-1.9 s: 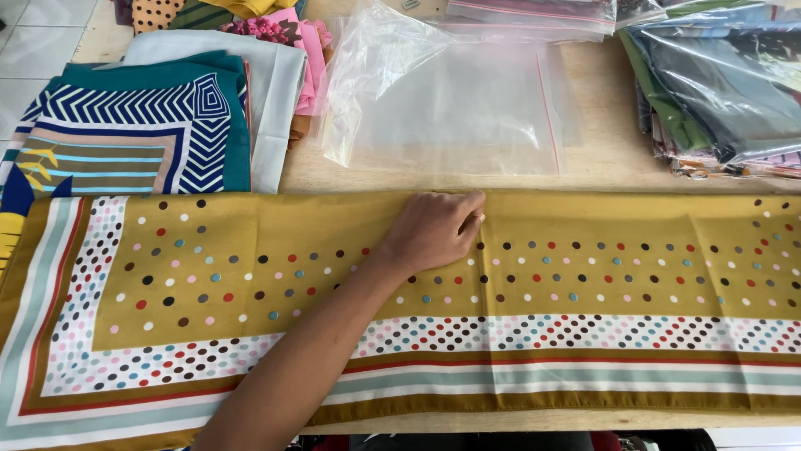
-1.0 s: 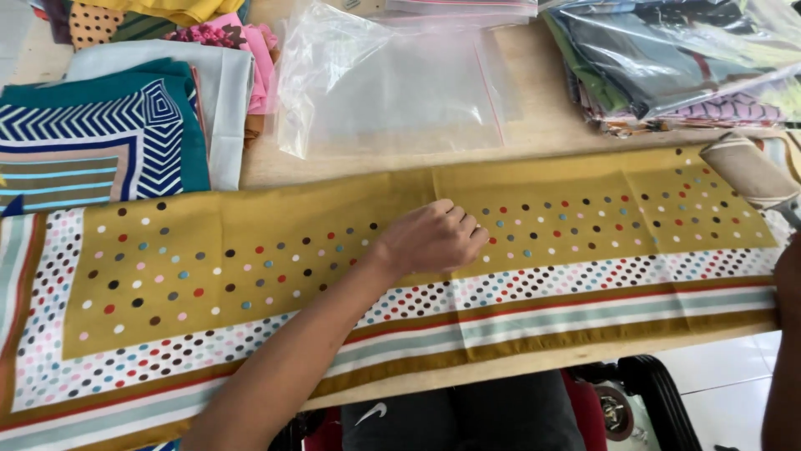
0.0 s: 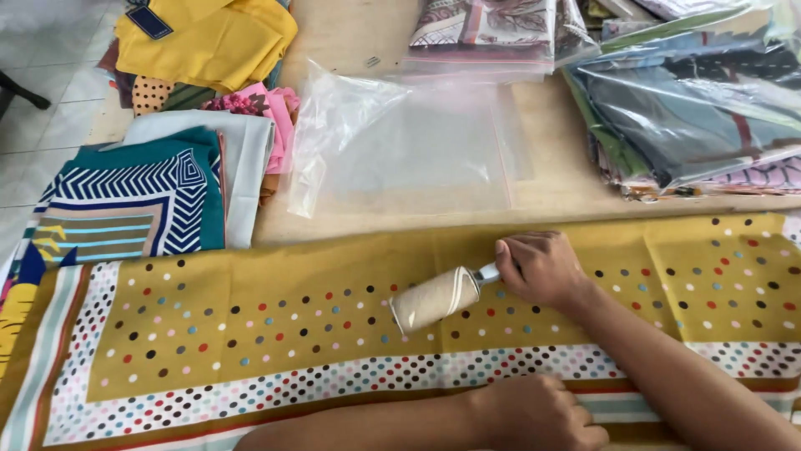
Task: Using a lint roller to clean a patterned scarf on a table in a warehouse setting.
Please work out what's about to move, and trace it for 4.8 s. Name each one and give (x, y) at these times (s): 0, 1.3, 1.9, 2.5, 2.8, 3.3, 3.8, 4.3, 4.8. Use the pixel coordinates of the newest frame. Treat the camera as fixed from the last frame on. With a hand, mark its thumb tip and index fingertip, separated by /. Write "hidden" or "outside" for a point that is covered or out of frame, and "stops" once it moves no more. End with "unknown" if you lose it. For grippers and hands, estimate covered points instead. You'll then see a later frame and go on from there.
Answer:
lint roller with grey handle: (448, 294) (460, 289) (449, 249) (450, 243) (452, 250) (458, 289) (452, 255) (456, 279) (456, 251)
left hand: (593, 441)/(574, 437) outside/(571, 445) stops
right hand: (499, 246)/(509, 270) (505, 242)/(513, 268) (502, 232)/(511, 259) (507, 227)/(523, 261) (509, 225)/(520, 256) (504, 240)/(515, 270) (508, 225)/(515, 257) (511, 237)/(521, 269) (513, 222)/(516, 246)

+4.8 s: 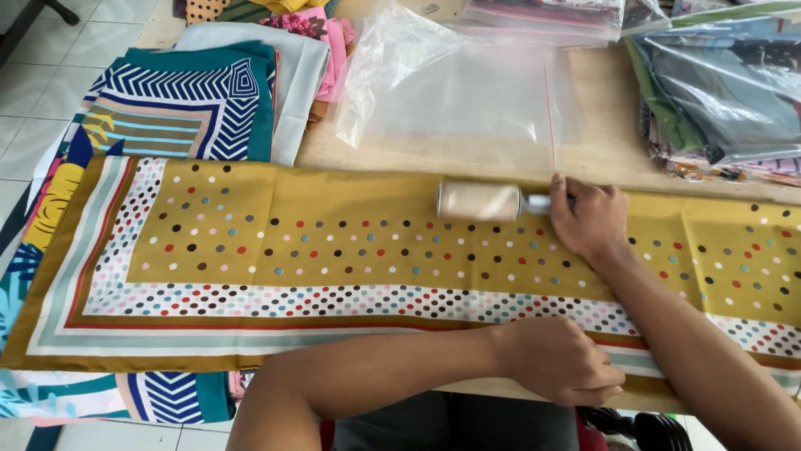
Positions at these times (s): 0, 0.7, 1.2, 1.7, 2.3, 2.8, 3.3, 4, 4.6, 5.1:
lint roller with grey handle: (492, 202) (488, 197) (484, 194) (482, 228) (495, 183) (484, 229) (477, 216) (480, 233) (479, 244) (485, 195)
right hand: (557, 177)/(553, 204) (548, 180)/(549, 209) (538, 187)/(550, 206) (550, 192)/(554, 221) (567, 174)/(573, 211) (555, 191)/(571, 229) (552, 191)/(561, 231) (525, 237)/(558, 224) (529, 245)/(557, 234) (528, 234)/(558, 204)

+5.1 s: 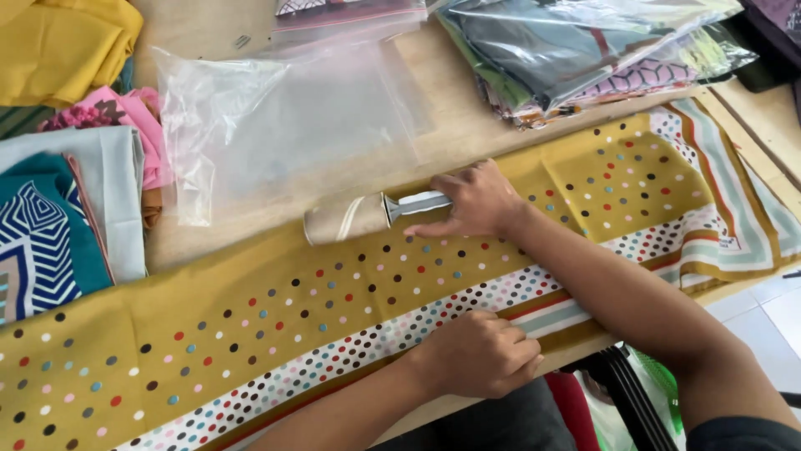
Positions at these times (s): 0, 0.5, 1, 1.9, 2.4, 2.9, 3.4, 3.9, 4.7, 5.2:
lint roller with grey handle: (360, 215) (365, 241) (374, 272) (368, 269) (363, 240) (357, 211) (377, 259) (354, 203) (371, 259) (368, 223)
right hand: (413, 239)/(435, 194) (408, 235)/(440, 219) (419, 256)/(443, 225) (411, 251)/(440, 227) (413, 234)/(437, 216) (400, 216)/(431, 208) (417, 245)/(437, 226) (399, 219)/(439, 205) (414, 249)/(450, 221) (423, 195)/(441, 200)

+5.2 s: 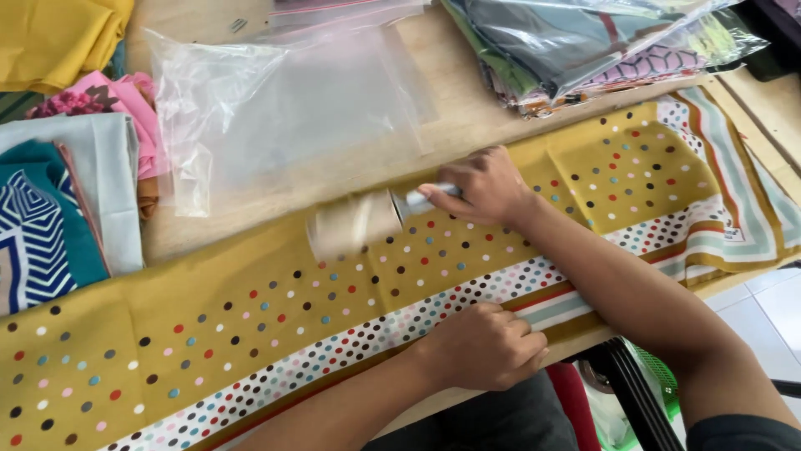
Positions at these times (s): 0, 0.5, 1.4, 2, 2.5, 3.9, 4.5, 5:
lint roller with grey handle: (368, 219) (377, 245) (393, 264) (392, 263) (368, 200) (394, 254) (391, 246) (368, 190)
right hand: (423, 190)/(442, 195) (428, 177)/(457, 205) (433, 184)/(456, 205) (436, 181)/(460, 201) (438, 160)/(451, 189) (437, 174)/(470, 200) (440, 172)/(458, 201) (440, 153)/(461, 187)

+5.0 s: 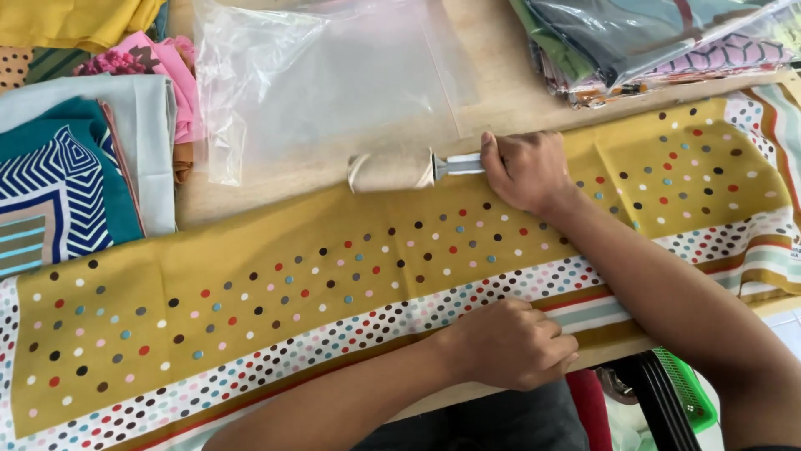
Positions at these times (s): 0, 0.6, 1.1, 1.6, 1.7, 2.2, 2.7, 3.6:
lint roller with grey handle: (405, 169) (408, 174) (409, 219) (402, 165) (403, 178) (399, 181) (415, 240) (391, 167)
right hand: (486, 137)/(502, 175) (482, 134)/(494, 175) (478, 156)/(494, 190) (475, 134)/(486, 174) (479, 141)/(497, 176) (471, 144)/(482, 178) (476, 170)/(490, 201) (462, 151)/(488, 185)

